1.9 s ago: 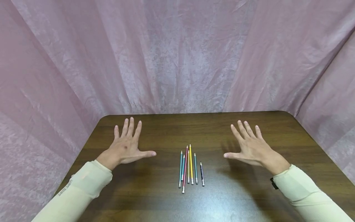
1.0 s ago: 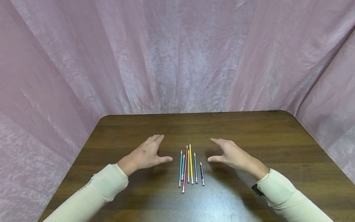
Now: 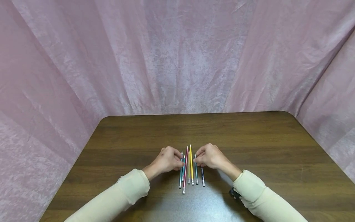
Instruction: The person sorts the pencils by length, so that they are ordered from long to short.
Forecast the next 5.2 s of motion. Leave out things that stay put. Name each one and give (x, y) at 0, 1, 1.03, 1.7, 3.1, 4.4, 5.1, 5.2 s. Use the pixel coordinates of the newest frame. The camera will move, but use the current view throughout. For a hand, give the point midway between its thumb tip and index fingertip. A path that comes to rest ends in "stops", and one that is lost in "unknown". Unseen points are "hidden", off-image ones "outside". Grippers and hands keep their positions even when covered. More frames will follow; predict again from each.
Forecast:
red pencil: (186, 170) (187, 170) (187, 170) (185, 168) (181, 151) (171, 131) stops
long yellow pencil: (191, 164) (193, 165) (193, 165) (194, 163) (195, 153) (190, 130) (186, 128) (186, 128)
left hand: (182, 162) (184, 165) (185, 164) (186, 164) (181, 147) (171, 127) stops
right hand: (193, 159) (191, 164) (191, 164) (192, 163) (193, 153) (188, 131) (184, 129) (185, 129)

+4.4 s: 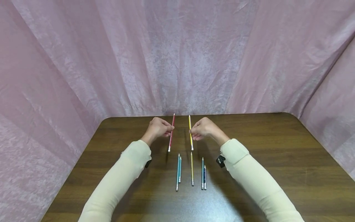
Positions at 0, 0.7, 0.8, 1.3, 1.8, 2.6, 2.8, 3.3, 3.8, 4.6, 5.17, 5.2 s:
long yellow pencil: (191, 132) (187, 130) (187, 130) (188, 129) (184, 128) (177, 131) stops
right hand: (189, 133) (185, 131) (186, 130) (187, 129) (183, 128) (176, 131) (175, 132) (174, 133) (174, 132) (174, 132) (180, 127) (181, 126)

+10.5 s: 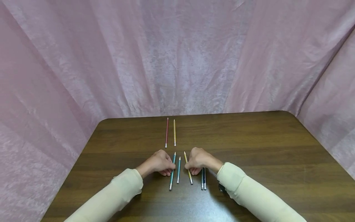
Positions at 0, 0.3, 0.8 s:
long teal pencil: (172, 171) (173, 167) (177, 153)
shorter yellow pencil: (188, 168) (189, 165) (192, 152)
left hand: (172, 168) (172, 163) (176, 151)
right hand: (187, 168) (187, 165) (191, 153)

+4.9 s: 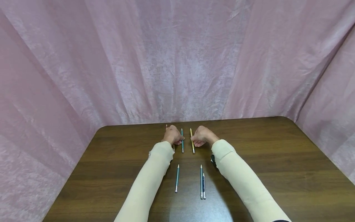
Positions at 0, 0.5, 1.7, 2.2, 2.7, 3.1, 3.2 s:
left hand: (181, 139) (181, 138) (181, 138) (180, 139) (181, 149) (188, 163) (191, 167)
right hand: (191, 140) (190, 141) (192, 142) (194, 142) (199, 149) (205, 154) (206, 155)

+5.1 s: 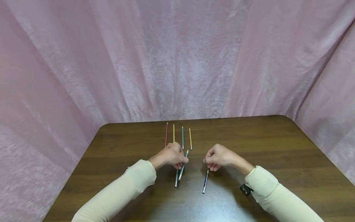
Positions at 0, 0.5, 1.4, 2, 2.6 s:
medium teal pencil: (184, 165) (171, 159) (161, 162) (163, 160) (172, 157)
short teal pencil: (177, 177) (177, 177) (177, 173) (180, 171) (192, 162)
left hand: (183, 162) (170, 156) (160, 158) (163, 157) (171, 153)
right hand: (203, 162) (192, 164) (176, 170) (178, 168) (190, 158)

